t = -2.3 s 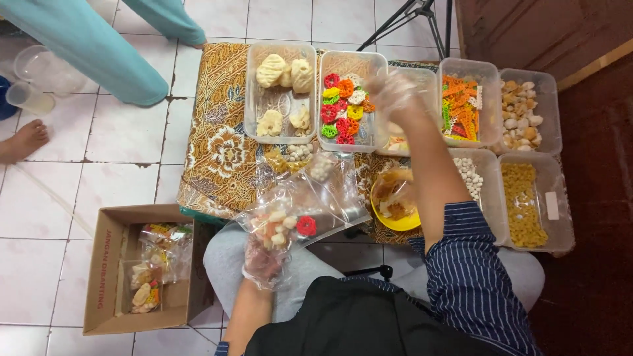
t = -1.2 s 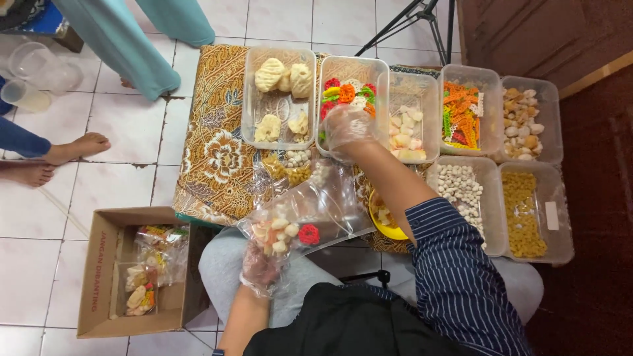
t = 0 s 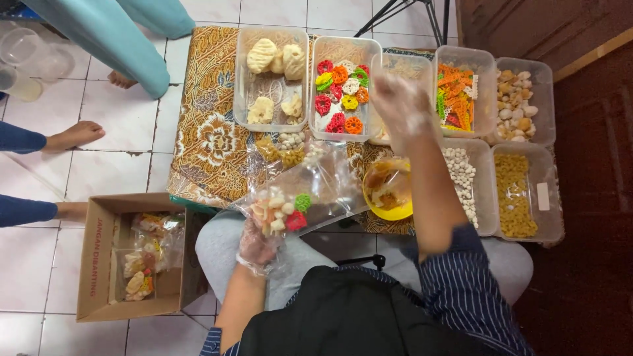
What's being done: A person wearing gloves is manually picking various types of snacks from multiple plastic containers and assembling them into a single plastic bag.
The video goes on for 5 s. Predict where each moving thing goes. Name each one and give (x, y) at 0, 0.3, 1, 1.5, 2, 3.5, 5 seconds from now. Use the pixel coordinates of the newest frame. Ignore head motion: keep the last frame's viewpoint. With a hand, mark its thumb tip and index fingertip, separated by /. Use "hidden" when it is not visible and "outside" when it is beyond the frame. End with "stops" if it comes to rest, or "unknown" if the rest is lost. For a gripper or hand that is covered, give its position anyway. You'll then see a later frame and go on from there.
clear zip bag of mixed snacks: (297, 202) (293, 201) (311, 209) (362, 226) (357, 212) (356, 197) (353, 200)
green flower-shaped cracker: (303, 203) (299, 200) (314, 210) (360, 230) (354, 217) (352, 207) (352, 211)
white flower-shaped cracker: (351, 87) (354, 114) (362, 197) (370, 215) (345, 200) stops
left hand: (250, 210)/(269, 199) (244, 206)/(262, 201) (259, 204)/(284, 202) (309, 219)/(326, 213) (313, 205)/(328, 203) (302, 202)/(328, 189) (305, 198)/(317, 195)
right hand: (366, 132)/(366, 127) (340, 98)/(347, 90) (368, 196)/(369, 184) (415, 210)/(412, 190) (476, 127)/(485, 112) (469, 117)/(454, 110) (442, 196)/(449, 180)

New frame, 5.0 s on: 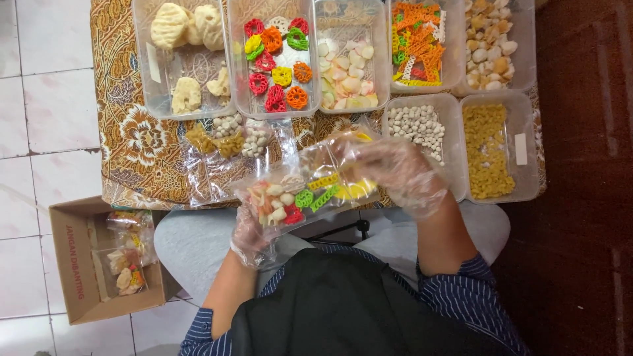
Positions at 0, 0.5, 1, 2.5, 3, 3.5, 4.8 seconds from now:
clear zip bag of mixed snacks: (302, 188) (303, 185) (300, 185) (197, 203) (198, 203) (228, 199) (236, 226)
green flower-shaped cracker: (304, 199) (303, 196) (303, 195) (200, 215) (202, 211) (232, 208) hidden
white flower-shaped cracker: (293, 183) (292, 179) (290, 179) (178, 202) (182, 198) (213, 192) hidden
green lattice stick cracker: (324, 198) (323, 194) (323, 191) (220, 204) (223, 201) (253, 200) (245, 243)
yellow lattice stick cracker: (323, 181) (321, 178) (321, 176) (201, 189) (208, 185) (240, 182) (247, 211)
orange lattice stick cracker: hidden hidden (425, 53) (212, 190) (217, 189) (248, 187) (251, 221)
large pale dumpling piece: (209, 26) (209, 26) (209, 26) (209, 26) (245, 90) (281, 153) (227, 229)
left hand: (246, 194)/(260, 188) (242, 202)/(279, 181) (242, 200)/(271, 185) (151, 232)/(172, 214) (149, 234)/(164, 204) (177, 226)/(181, 209) (175, 241)/(197, 228)
right hand: (403, 169)/(411, 149) (458, 54)/(446, 48) (412, 71)/(422, 40) (182, 53)/outside (199, 58)/(182, 41) (276, 163)/(285, 146) (283, 196)/(261, 177)

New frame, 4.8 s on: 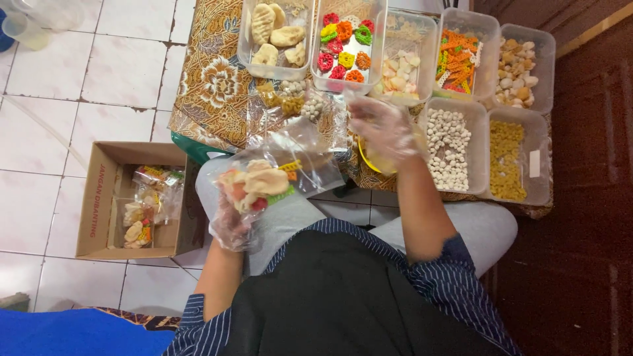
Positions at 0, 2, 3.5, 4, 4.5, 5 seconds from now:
clear zip bag of mixed snacks: (277, 178) (271, 171) (316, 199) (316, 202) (297, 179) (299, 179)
large pale dumpling piece: (266, 181) (261, 180) (299, 202) (295, 205) (275, 185) (280, 184)
small packet of white balls: (314, 106) hidden (314, 181) (315, 187) (293, 163) (298, 163)
small packet of yellow macaroni: (292, 105) (289, 103) (327, 202) (317, 192) (307, 183) (311, 183)
red-brown seasoning sachet: hidden hidden (390, 159) (390, 159) (390, 159) (400, 139)
left hand: (222, 177)/(244, 171) (221, 180)/(238, 165) (264, 182)/(290, 173) (264, 184)/(290, 175) (258, 179)/(286, 169) (256, 179)/(283, 168)
right hand: (346, 134)/(333, 113) (315, 110)/(295, 96) (345, 207)/(344, 202) (354, 213)/(332, 207) (417, 163)/(400, 149) (399, 150)/(398, 147)

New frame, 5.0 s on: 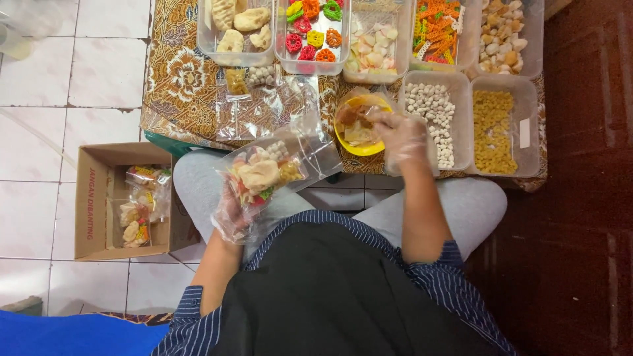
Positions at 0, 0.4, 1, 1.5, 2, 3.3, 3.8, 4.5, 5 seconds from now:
clear zip bag of mixed snacks: (277, 168) (290, 175) (288, 185) (284, 172) (285, 173) (280, 174) (281, 194) (278, 186) (284, 195)
large pale dumpling piece: (259, 174) (273, 182) (274, 192) (263, 179) (265, 180) (266, 182) hidden hidden hidden
small packet of white balls: (275, 152) (288, 161) (294, 172) (281, 158) (283, 159) hidden hidden hidden hidden
small packet of yellow macaroni: (290, 171) (304, 179) hidden hidden hidden hidden hidden hidden hidden
red-brown seasoning sachet: (368, 119) (330, 169) (301, 189) (294, 177) (298, 176) (298, 185) hidden hidden hidden
pale seasoning sachet: hidden hidden hidden (364, 128) (373, 124) (299, 161) hidden hidden hidden
left hand: (231, 171)/(260, 158) (235, 172)/(260, 157) (238, 185)/(261, 165) (223, 164)/(254, 151) (225, 168)/(256, 156) (234, 179)/(258, 154) (244, 244)/(213, 162) (278, 211)/(279, 193) (285, 209)/(285, 196)
right hand: (373, 130)/(372, 127) (332, 171)/(330, 165) (305, 202)/(301, 193) (369, 122)/(369, 118) (377, 137)/(380, 128) (335, 163)/(300, 178) (325, 198)/(305, 197) (309, 181)/(303, 151) (308, 194)/(300, 192)

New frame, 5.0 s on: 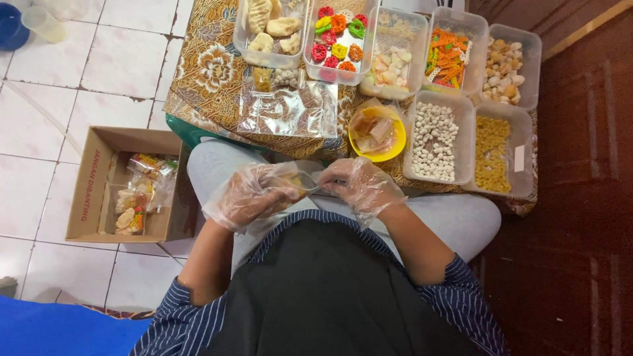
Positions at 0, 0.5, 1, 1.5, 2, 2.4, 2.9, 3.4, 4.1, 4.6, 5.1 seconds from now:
clear zip bag of mixed snacks: (300, 184) (302, 192) (303, 196) (302, 194) (299, 190) (292, 188) (288, 185) (279, 171) (136, 163) (148, 179) (148, 179)
red-brown seasoning sachet: hidden hidden hidden hidden hidden hidden (287, 185) (287, 172) (137, 149) hidden hidden
left hand: (301, 196)/(300, 185) (306, 196)/(301, 185) (315, 193)/(302, 177) (307, 197)/(293, 176) (302, 197)/(289, 177) (292, 199)/(287, 181) (275, 185)/(275, 171) (276, 193)/(272, 164) (133, 200)/(111, 179) (55, 166)/(19, 167) (240, 138)/(230, 123)
right hand: (321, 186)/(314, 184) (320, 193)/(314, 190) (312, 195)/(307, 185) (307, 197)/(303, 181) (309, 189)/(298, 177) (297, 186)/(291, 177) (304, 192)/(302, 173) (308, 167)/(309, 165) (351, 177)/(348, 166) (379, 177)/(377, 165) (418, 170)/(422, 161)

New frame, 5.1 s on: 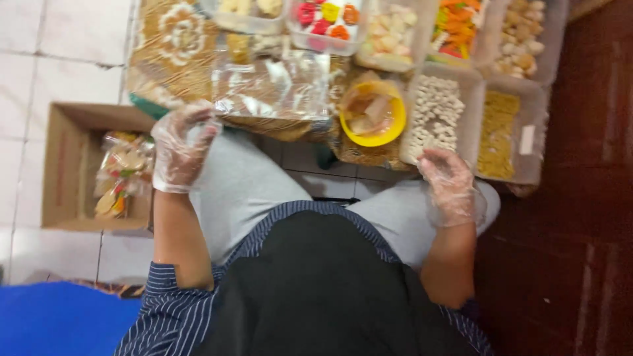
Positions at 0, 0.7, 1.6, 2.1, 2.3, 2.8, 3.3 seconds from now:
empty clear zip bag: (271, 89) (271, 89) (271, 89) (263, 100) (238, 101) (243, 93) (340, 138)
left hand: (218, 127)/(206, 108) (282, 134)/(281, 128) (250, 110)/(210, 94) (213, 104)/(211, 90) (214, 124)/(229, 97) (253, 133)/(243, 97) (295, 173)/(314, 152)
right hand: (420, 160)/(425, 150) (409, 90)/(412, 91) (417, 115)/(418, 106) (409, 144)/(409, 136) (397, 145)/(399, 137) (355, 161)/(354, 146) (355, 154)/(369, 138)

